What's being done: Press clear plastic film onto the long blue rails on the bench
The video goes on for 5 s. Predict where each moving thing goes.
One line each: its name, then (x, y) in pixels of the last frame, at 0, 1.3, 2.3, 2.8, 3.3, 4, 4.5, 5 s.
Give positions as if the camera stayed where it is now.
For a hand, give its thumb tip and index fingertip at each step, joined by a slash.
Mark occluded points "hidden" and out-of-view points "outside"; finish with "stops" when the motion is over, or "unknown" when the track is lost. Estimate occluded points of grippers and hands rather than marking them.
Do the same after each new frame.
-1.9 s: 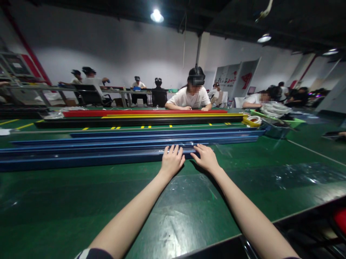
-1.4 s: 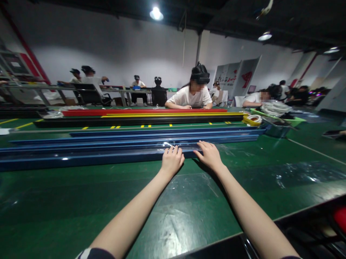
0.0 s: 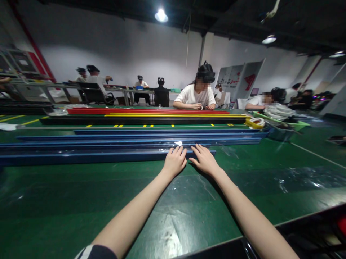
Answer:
right hand: (190, 158)/(192, 147) (198, 153)/(201, 143) (196, 155)/(198, 146) (194, 157)/(197, 146) (199, 155)/(201, 146) (198, 154)/(201, 145) (194, 157)/(197, 147) (201, 154)/(202, 147)

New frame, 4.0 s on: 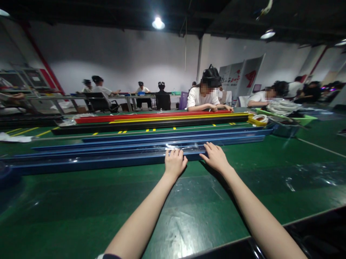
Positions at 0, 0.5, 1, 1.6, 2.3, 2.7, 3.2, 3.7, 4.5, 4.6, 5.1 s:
long blue rail with clear film: (114, 160) (114, 161) (114, 161) (115, 161) (118, 160) stops
right hand: (201, 155)/(203, 146) (196, 158)/(199, 149) (203, 155)/(204, 148) (207, 154)/(206, 149) (222, 155)/(212, 150) (219, 154)/(211, 151) (218, 152)/(211, 151) (217, 152)/(211, 152) (216, 150)/(213, 153) (215, 151)/(213, 154) (214, 151)/(216, 155)

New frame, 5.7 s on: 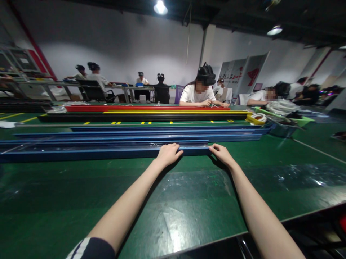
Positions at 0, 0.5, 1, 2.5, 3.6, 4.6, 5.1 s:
left hand: (183, 151)/(179, 151) (184, 151)/(179, 148) (184, 151)/(180, 148) (179, 151)/(172, 151) (162, 153)/(155, 153) stops
right hand: (209, 148)/(211, 152) (209, 147)/(212, 152) (209, 148)/(208, 151) (197, 150)/(196, 148) (173, 153)/(178, 152) stops

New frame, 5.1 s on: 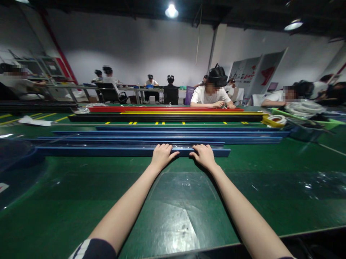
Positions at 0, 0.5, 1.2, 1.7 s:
long blue rail with clear film: (131, 151) (132, 151) (147, 153) (146, 153)
right hand: (190, 153)/(193, 152) (192, 152)/(194, 152) (215, 155)/(215, 152) (193, 155)/(193, 152)

